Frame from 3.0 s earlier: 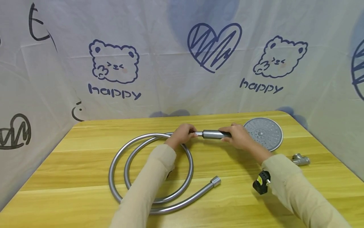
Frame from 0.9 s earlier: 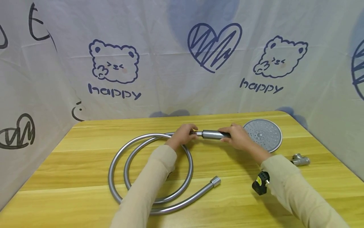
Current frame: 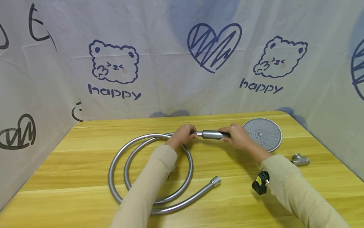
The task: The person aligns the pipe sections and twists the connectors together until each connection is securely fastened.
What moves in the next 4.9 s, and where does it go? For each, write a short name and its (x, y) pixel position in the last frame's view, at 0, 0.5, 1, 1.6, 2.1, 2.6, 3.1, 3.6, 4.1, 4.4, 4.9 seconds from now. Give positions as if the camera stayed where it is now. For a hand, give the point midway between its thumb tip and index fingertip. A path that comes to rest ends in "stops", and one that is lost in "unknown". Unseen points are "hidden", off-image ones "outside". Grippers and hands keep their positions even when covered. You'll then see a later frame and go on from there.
gray handheld shower head: (249, 135) (249, 134) (247, 133) (243, 131) (241, 130) stops
left hand: (195, 134) (196, 135) (195, 134) (193, 135) (192, 137) (192, 135) (193, 135) (190, 136) (189, 139) (188, 143) (188, 151)
right hand: (216, 134) (217, 134) (216, 133) (214, 131) (213, 131) (213, 131) (212, 131) (212, 132) (220, 137) (224, 142) (235, 145)

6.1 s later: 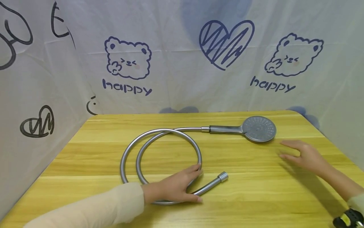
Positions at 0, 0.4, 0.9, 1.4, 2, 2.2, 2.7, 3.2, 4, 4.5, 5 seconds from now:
metal T-shaped pipe connector: (309, 159) (309, 159) (309, 159) (308, 159) (310, 159) (309, 159) (310, 160) (309, 160) (299, 160) (293, 158) (279, 154)
left hand: (201, 180) (199, 181) (195, 178) (192, 176) (191, 175) (192, 175) (207, 173) (211, 172) stops
right hand: (274, 148) (283, 150) (284, 152) (288, 154) (293, 156) (295, 157) (302, 158) (302, 158) (295, 158) (290, 157) (278, 155)

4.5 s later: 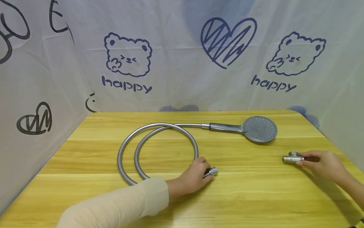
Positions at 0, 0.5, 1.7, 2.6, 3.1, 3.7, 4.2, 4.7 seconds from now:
metal T-shaped pipe connector: (293, 158) (279, 154) (258, 156) (243, 162) (236, 164) (230, 165) (227, 165) (226, 166)
right hand: (290, 157) (278, 155) (258, 156) (243, 161) (236, 162) (231, 162) (227, 162) (226, 163)

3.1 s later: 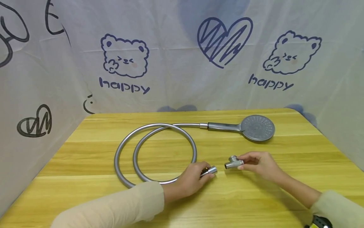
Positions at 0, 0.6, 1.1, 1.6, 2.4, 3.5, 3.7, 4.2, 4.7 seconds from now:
metal T-shaped pipe connector: (234, 163) (228, 164) (225, 164) (224, 165) (224, 166) stops
right hand: (234, 161) (229, 162) (225, 162) (224, 162) (224, 163) stops

